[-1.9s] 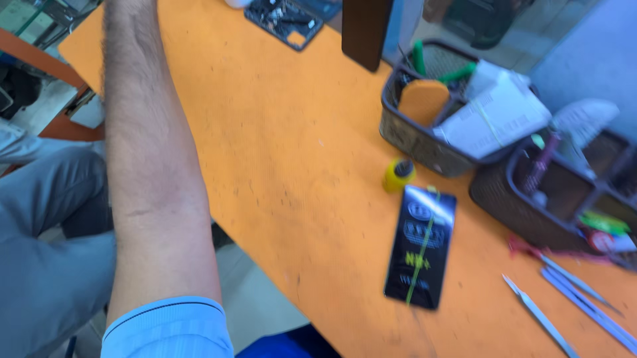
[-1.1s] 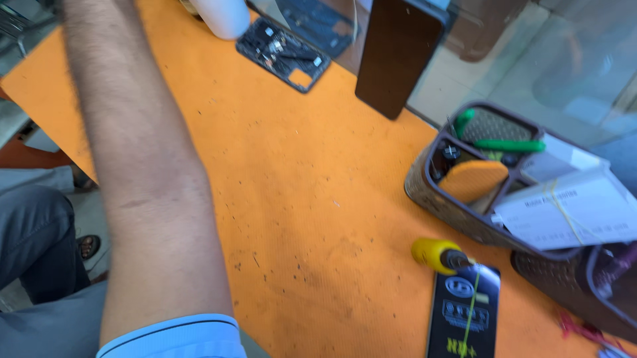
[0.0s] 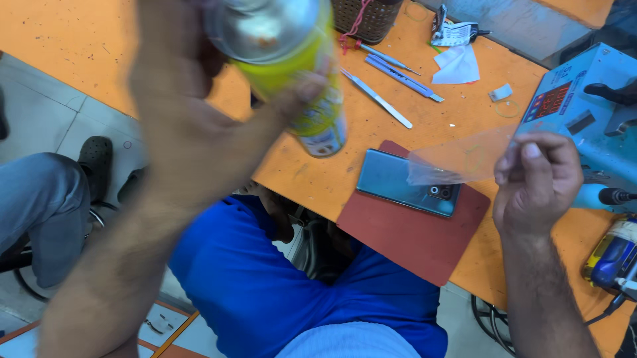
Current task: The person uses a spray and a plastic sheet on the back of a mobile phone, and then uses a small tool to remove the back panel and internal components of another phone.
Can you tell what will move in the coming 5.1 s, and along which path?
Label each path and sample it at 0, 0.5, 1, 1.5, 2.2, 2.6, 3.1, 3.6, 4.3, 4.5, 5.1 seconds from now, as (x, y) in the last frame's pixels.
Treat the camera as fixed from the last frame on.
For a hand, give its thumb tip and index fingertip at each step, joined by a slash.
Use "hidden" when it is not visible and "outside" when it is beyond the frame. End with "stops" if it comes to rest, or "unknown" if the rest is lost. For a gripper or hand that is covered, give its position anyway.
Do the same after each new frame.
yellow spray can: (294, 75) (332, 113) stops
clear plastic sheet: (460, 159) (425, 164) (420, 215) (417, 164) (415, 171) (430, 185) (425, 191) (403, 239) (396, 187) (393, 197) (382, 186)
teal smartphone: (408, 184) (408, 184) (408, 184) (398, 193) (414, 213) (448, 205) (448, 205) (448, 205) (427, 223) (426, 218) (420, 214)
left hand: (288, 83)/(223, 10) (382, 154)/(369, 85) (408, 233)/(400, 172) (393, 198)/(389, 188) (385, 190)/(401, 197) (391, 202)/(403, 211) (381, 194)/(393, 184) (389, 198)/(402, 179) (379, 196)/(363, 203) (374, 204)/(363, 208) (375, 208)/(371, 210)
right hand: (534, 148)/(525, 152) (475, 162)/(466, 156) (467, 192)/(458, 181) (396, 224)/(401, 163) (428, 249)/(408, 188) (488, 172)/(465, 163) (471, 170)/(460, 173) (433, 189)/(420, 191) (447, 247)/(488, 207) (454, 229)/(491, 196) (462, 227)/(480, 195)

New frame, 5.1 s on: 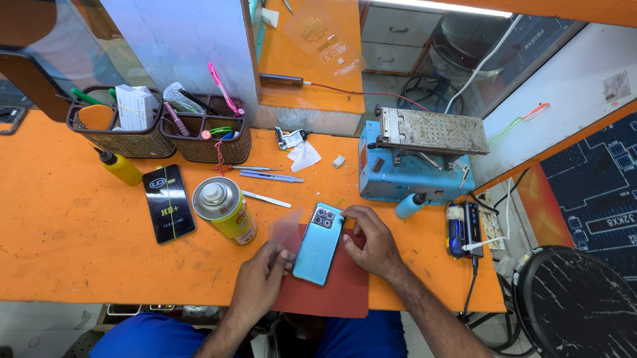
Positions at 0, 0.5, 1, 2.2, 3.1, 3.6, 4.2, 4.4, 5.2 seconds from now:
yellow spray can: (227, 213) (227, 213) (227, 213) (227, 213) (227, 213) (227, 213) (241, 214) (240, 221) (361, 225)
clear plastic sheet: (285, 237) (280, 221) (285, 236) (315, 235) (313, 232) (298, 217) hidden hidden (293, 215)
left hand: (285, 252)/(286, 256) (285, 250)/(284, 255) (300, 257)/(297, 250) (297, 249)/(293, 242) (297, 246)/(292, 242) (297, 248)/(292, 246) (300, 256)/(293, 260) (298, 257)/(291, 257) (291, 259)/(292, 254)
right hand: (348, 239)/(345, 215) (341, 237)/(340, 215) (306, 245)/(304, 237) (338, 262)/(314, 230) (338, 260)/(310, 229) (317, 241)/(309, 201) (238, 236)/(213, 174) (229, 245)/(213, 174) (327, 230)/(343, 187)

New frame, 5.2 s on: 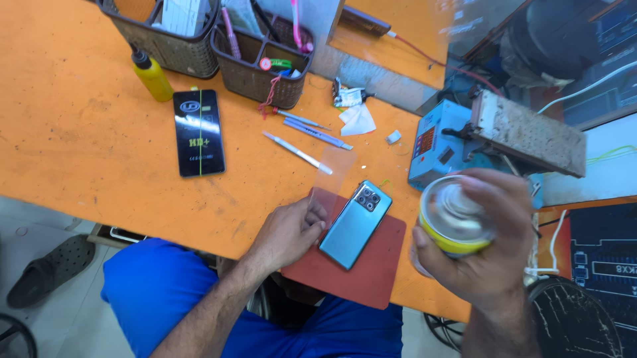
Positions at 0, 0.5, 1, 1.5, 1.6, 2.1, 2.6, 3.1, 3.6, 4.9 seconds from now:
yellow spray can: (453, 227) (361, 228) (404, 224) (428, 123) (421, 127) (416, 134) stops
clear plastic sheet: (333, 177) (331, 173) (333, 173) (330, 174) (333, 173) (337, 177) (343, 173) (344, 180) (335, 174) (312, 187)
left hand: (319, 225)/(320, 220) (320, 225)/(321, 212) (321, 223)/(320, 213) (325, 220)/(321, 214) (326, 220)/(321, 213) (330, 222)/(324, 219) (332, 220)/(325, 221) (330, 222)/(317, 226) (330, 214)/(312, 225) (310, 230)/(307, 237)
right hand: (410, 220)/(472, 179) (347, 250)/(340, 204) (375, 222)/(387, 181) (419, 125)/(481, 100) (414, 128)/(474, 101) (382, 215)/(404, 181) (366, 253)/(353, 194) (364, 254)/(354, 195) (363, 255)/(352, 196) (345, 245)/(361, 192)

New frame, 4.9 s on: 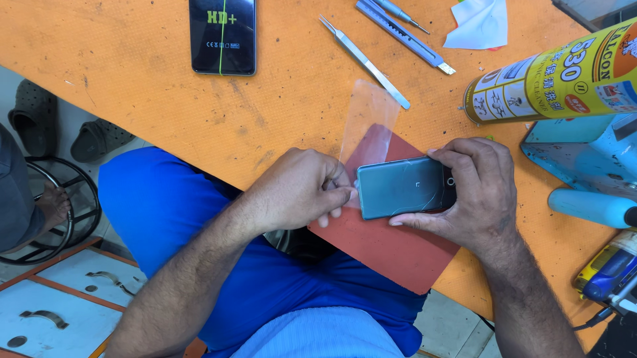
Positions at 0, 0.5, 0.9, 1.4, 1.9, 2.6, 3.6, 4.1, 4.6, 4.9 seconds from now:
clear plastic sheet: (366, 134) (363, 142) (378, 122) (382, 152) (408, 131) (421, 130) (374, 149) (359, 127) (351, 138) (388, 109)
teal smartphone: (413, 187) (414, 186) (409, 198) (414, 202) (408, 198) (405, 199) (406, 207) (408, 206) (407, 206) (415, 198)
left hand: (350, 194)/(343, 201) (351, 207)/(341, 212) (355, 181)/(343, 185) (352, 210)/(346, 205) (377, 184)/(364, 185) (389, 176)/(376, 174) (349, 209)/(342, 203) (351, 190)/(345, 190) (343, 198)/(337, 204) (369, 171)/(361, 177)
right hand: (391, 220)/(437, 156) (390, 217)/(439, 157) (396, 233)/(425, 166) (437, 228)/(456, 156) (430, 224)/(447, 154) (430, 224)/(445, 155) (409, 237)/(439, 165) (403, 227)/(458, 205) (396, 235)/(446, 199) (392, 224)/(464, 194)

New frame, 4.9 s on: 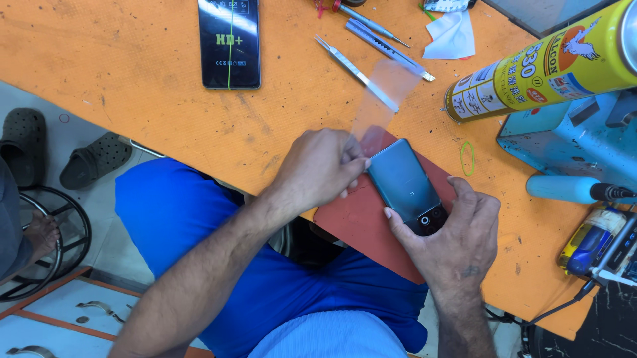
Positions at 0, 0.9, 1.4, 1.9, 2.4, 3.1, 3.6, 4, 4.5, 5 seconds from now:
yellow spray can: (545, 70) (545, 70) (545, 70) (545, 70) (560, 67) (470, 180) (518, 143) (550, 92) (539, 109) (539, 109)
clear plastic sheet: (381, 107) (414, 90) (395, 102) (373, 113) (373, 122) (378, 125) (380, 123) (378, 123) (379, 115) (390, 109)
teal smartphone: (408, 189) (396, 201) (394, 198) (394, 201) (394, 201) (394, 201) (394, 201) (394, 201) (394, 201) (384, 201)
left hand: (367, 164)/(359, 171) (392, 146)/(379, 155) (379, 162)/(371, 172) (382, 176)/(361, 179) (365, 171)/(356, 161) (352, 162)/(357, 151) (351, 164)/(358, 151) (355, 165)/(362, 153) (376, 166)/(364, 158) (378, 164)/(363, 165)
right hand: (389, 214)/(452, 181) (369, 253)/(403, 208) (367, 249)/(406, 207) (423, 224)/(497, 187) (523, 65)/outside (422, 197)/(393, 148) (480, 154)/(530, 102) (533, 98)/outside (510, 182)/(609, 147) (388, 257)/(399, 157)

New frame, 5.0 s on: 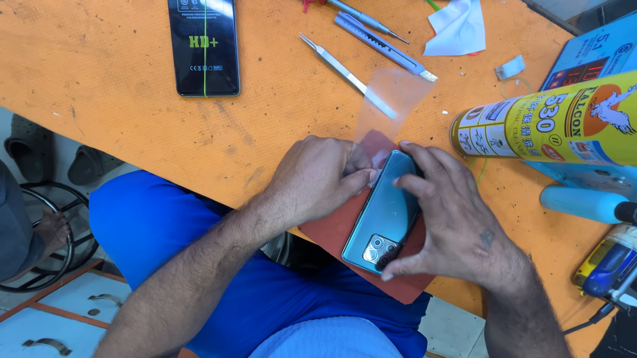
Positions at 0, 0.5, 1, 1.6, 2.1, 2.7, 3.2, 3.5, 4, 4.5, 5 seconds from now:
clear plastic sheet: (388, 117) (381, 137) (407, 129) (408, 138) (408, 139) (388, 133) (382, 147) (372, 158) (354, 171) stops
teal smartphone: (384, 213) (386, 212) (396, 215) (401, 219) (403, 219) (393, 214) (394, 213) (389, 216) (387, 217) (384, 219) (381, 216)
left hand: (374, 179)/(360, 178) (359, 189)/(359, 196) (385, 185)/(370, 191) (390, 188)/(376, 192) (398, 197)/(390, 189) (383, 194)/(377, 187) (376, 199)/(366, 201) (365, 209)/(357, 210) (356, 217)/(345, 219) (348, 220)/(337, 222) (350, 217)/(338, 220)
right hand: (385, 278)/(397, 175) (392, 282)/(395, 191) (401, 269)/(407, 167) (414, 257)/(414, 170) (411, 255)/(423, 166) (410, 251)/(417, 163) (415, 263)/(411, 184) (412, 268)/(409, 188) (410, 266)/(412, 190) (403, 275)/(407, 196) (397, 269)/(405, 194)

